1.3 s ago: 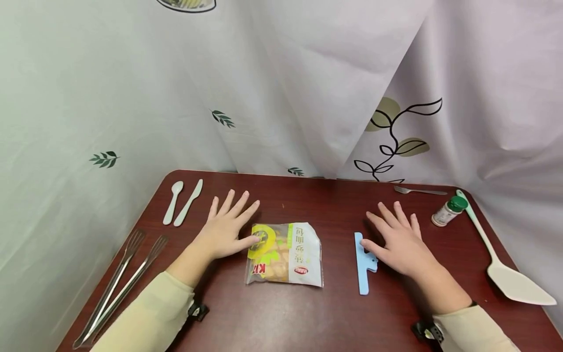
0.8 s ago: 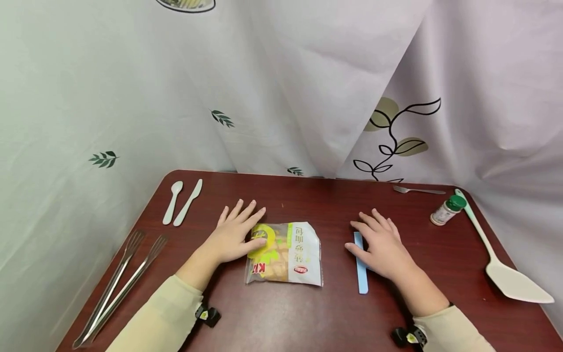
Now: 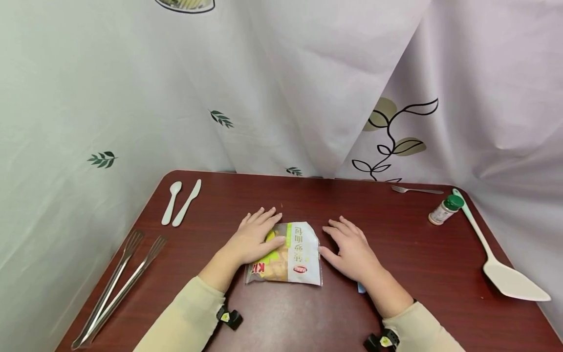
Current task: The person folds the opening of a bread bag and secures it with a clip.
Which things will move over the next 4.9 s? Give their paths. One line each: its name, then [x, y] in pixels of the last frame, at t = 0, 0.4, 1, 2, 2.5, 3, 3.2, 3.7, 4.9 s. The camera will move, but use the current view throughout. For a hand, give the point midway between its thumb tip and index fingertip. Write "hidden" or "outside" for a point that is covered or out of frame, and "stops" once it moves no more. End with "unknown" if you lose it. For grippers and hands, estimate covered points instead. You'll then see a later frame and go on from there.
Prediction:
left hand: [279, 228] [294, 227] [297, 226] [297, 227] [295, 229] stops
right hand: [318, 240] [312, 243] stops

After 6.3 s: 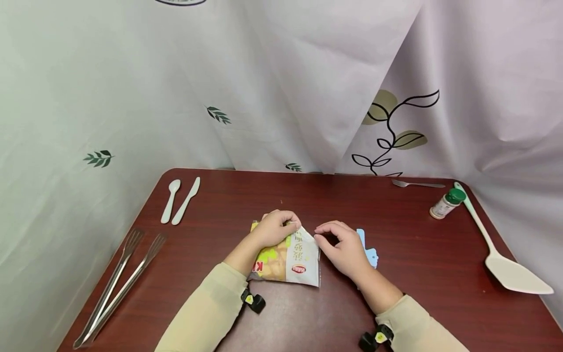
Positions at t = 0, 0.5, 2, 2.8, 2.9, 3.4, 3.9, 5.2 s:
light blue bag clip: [364, 258] [364, 258] [372, 259] [375, 259] [373, 259] [368, 262] [361, 261] [339, 258]
right hand: [313, 237] [337, 238] [380, 255] [381, 250] [379, 250] [372, 249] [363, 248] [337, 247]

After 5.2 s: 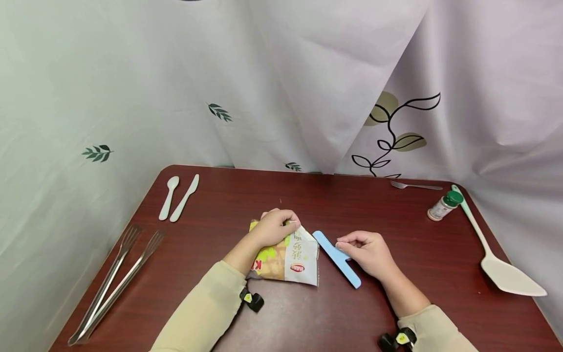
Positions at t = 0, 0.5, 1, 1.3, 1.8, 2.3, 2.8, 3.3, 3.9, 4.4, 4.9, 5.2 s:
light blue bag clip: [338, 258] [333, 258] [332, 258] [332, 258] [332, 258] [332, 257] [331, 258] [331, 257] [330, 255] [327, 253] stops
right hand: [336, 246] [331, 246] [329, 246] [329, 247] [328, 246] [329, 247] [331, 253] [331, 252] [329, 251] [327, 249] stops

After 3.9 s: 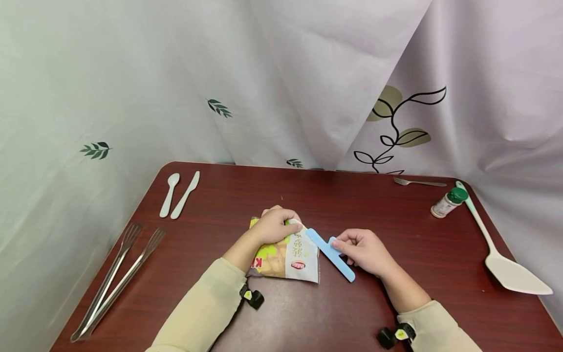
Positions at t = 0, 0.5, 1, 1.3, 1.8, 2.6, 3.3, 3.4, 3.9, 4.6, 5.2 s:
light blue bag clip: [332, 253] [328, 251] [328, 250] [328, 250] [328, 250] [323, 246] [322, 244] [322, 244] [320, 241] [318, 234] [319, 235]
left hand: [297, 229] [297, 229] [297, 229] [293, 225] [293, 224] [294, 224] [292, 221] [292, 220] [293, 218] [290, 217] [285, 227]
right hand: [331, 249] [328, 247] [326, 245] [327, 245] [326, 244] [321, 240] [321, 236] [321, 236] [318, 232] [316, 226] [318, 228]

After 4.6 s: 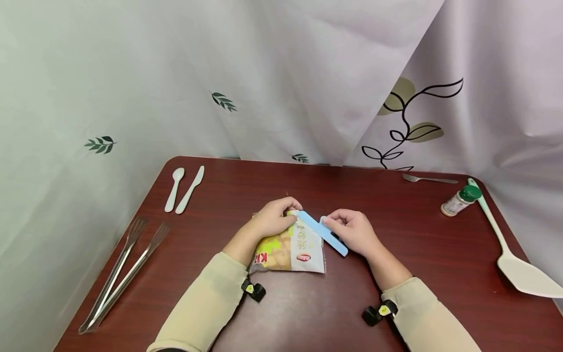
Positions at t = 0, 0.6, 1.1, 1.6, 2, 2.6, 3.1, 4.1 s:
yellow and white bread bag: [289, 242] [288, 243] [287, 244] [290, 247] [291, 250] stops
left hand: [295, 214] [290, 224] [293, 225] stops

